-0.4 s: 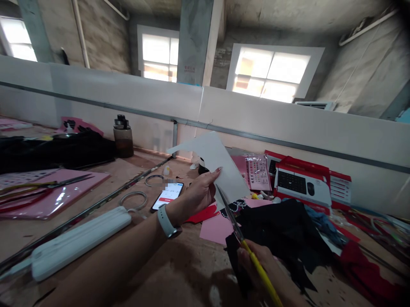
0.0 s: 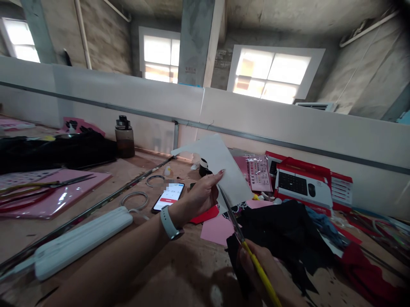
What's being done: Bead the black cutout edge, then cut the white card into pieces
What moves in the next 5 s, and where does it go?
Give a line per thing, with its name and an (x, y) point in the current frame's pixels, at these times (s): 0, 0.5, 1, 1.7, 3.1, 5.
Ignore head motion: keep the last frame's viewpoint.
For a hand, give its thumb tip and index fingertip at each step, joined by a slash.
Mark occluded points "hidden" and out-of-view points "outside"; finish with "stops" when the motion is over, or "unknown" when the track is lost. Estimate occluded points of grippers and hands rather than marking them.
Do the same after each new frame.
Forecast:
large white card: (221, 164) (219, 168) (219, 173) (222, 176) (225, 178) (229, 181)
left hand: (224, 173)/(231, 172) (203, 155)/(210, 159) (203, 157)/(206, 160) (210, 159)/(210, 163) (210, 162)/(212, 167) (217, 166)/(219, 170)

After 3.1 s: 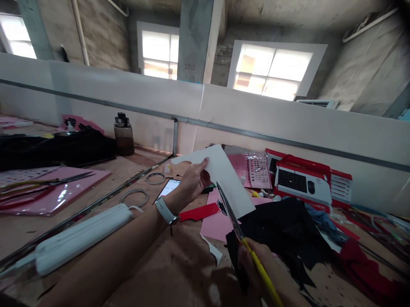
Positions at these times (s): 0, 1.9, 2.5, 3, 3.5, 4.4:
yellow-handled scissors: (243, 240) (241, 241) (241, 240) (241, 240) (242, 239) (277, 226)
large white card: (224, 175) (228, 178) (229, 178) (231, 181) (231, 181) (247, 213)
left hand: (209, 159)/(211, 164) (216, 163)/(218, 167) (217, 163)/(217, 170) (222, 166)/(222, 175) (222, 166)/(218, 175) (240, 188)/(245, 201)
right hand: (236, 246)/(243, 265) (238, 248)/(239, 263) (234, 249)/(240, 263) (235, 245)/(239, 260) (235, 244)/(240, 260) (254, 218)/(257, 222)

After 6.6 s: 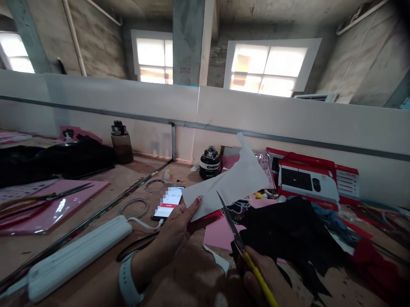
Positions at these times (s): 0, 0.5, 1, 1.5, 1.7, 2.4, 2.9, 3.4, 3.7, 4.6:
large white card: (234, 181) (236, 182) (237, 184) (236, 184) (236, 185) (237, 186) (234, 186) (243, 191) (244, 191) (256, 199)
left hand: (202, 199)/(207, 196) (205, 203)/(210, 197) (204, 202)/(210, 197) (205, 202)/(213, 197) (205, 202)/(212, 194) (206, 202)/(213, 196) (206, 202)/(213, 197) (209, 206)/(216, 205) (209, 206)/(216, 204) (218, 216)/(229, 220)
right hand: (241, 269)/(239, 273) (244, 272)/(235, 273) (243, 268)/(236, 272) (243, 269)/(238, 274) (242, 269)/(238, 276) (247, 269)/(240, 278) (245, 262)/(242, 278) (244, 265)/(243, 275) (245, 260)/(243, 276) (244, 258)/(242, 274)

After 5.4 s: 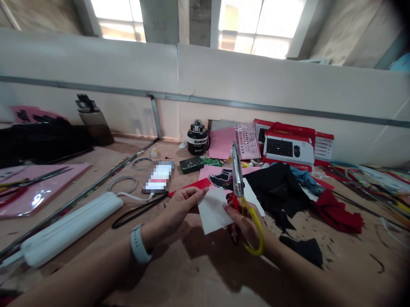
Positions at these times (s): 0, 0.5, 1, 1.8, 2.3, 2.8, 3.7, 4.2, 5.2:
yellow-handled scissors: (242, 201) (243, 200) (239, 194) (240, 195) (249, 200) (253, 200) (225, 210) (221, 217) (222, 217)
small white card piece: (215, 210) (213, 203) (199, 176) (208, 185) (217, 217) (220, 202) (181, 161) (191, 168) (192, 170)
left hand: (209, 193)/(209, 199) (213, 199)/(220, 201) (199, 181)/(203, 177) (207, 189)/(209, 183) (214, 208)/(216, 187) (213, 203)/(220, 198) (181, 166)/(182, 161) (188, 175)/(193, 170) (188, 178)/(194, 173)
right hand: (226, 206)/(229, 214) (227, 204)/(231, 213) (233, 198)/(226, 205) (237, 193)/(227, 210) (226, 210)/(224, 210) (229, 200)/(232, 207) (218, 224)/(217, 226) (215, 231)/(217, 230) (216, 228)/(218, 230)

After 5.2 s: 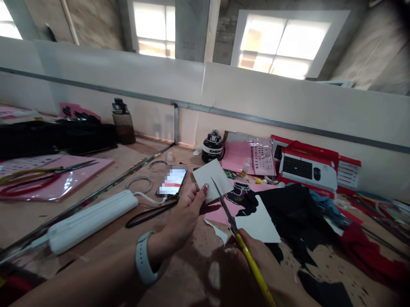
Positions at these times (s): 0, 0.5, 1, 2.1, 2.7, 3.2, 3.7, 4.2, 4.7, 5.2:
yellow-handled scissors: (237, 235) (237, 236) (237, 236) (239, 236) (239, 235) (239, 235) (239, 236) (240, 237) (242, 228) (255, 217)
small white card piece: (212, 180) (212, 180) (212, 182) (216, 186) (218, 191) (218, 193) (218, 196) (217, 199) (220, 204) (228, 174)
left hand: (208, 188)/(212, 183) (210, 187)/(212, 182) (211, 186)/(215, 183) (215, 191)/(220, 187) (220, 195)/(223, 191) (221, 197)/(225, 192) (223, 200)/(225, 196) (221, 200)/(224, 197) (224, 206)/(224, 212) (231, 176)/(224, 187)
right hand: (232, 247)/(231, 249) (231, 247)/(233, 252) (231, 242)/(237, 255) (231, 242)/(237, 255) (233, 238)/(236, 253) (233, 239)/(234, 254) (229, 241)/(232, 254) (230, 236)/(230, 256) (235, 221)/(237, 252) (245, 208)/(243, 238)

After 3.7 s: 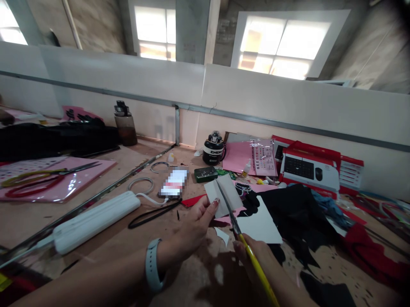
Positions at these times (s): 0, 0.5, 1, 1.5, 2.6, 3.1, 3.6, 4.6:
yellow-handled scissors: (240, 236) (242, 238) (244, 228) (256, 217) (260, 208) (261, 211) (259, 212) (258, 216)
small white card piece: (219, 196) (218, 199) (221, 204) (229, 174) (236, 160) (240, 161) (240, 163) (239, 164)
left hand: (224, 201)/(227, 197) (223, 201)/(226, 197) (225, 207)/(226, 212) (232, 176)/(225, 188) (239, 168)/(234, 174) (244, 166)/(241, 176) (243, 169)/(241, 178) (242, 169)/(243, 178)
right hand: (231, 241)/(234, 254) (232, 236)/(232, 256) (236, 222)/(239, 253) (247, 209)/(245, 238) (257, 215)/(255, 223) (258, 218)/(253, 221) (257, 215)/(252, 226) (252, 218)/(256, 233)

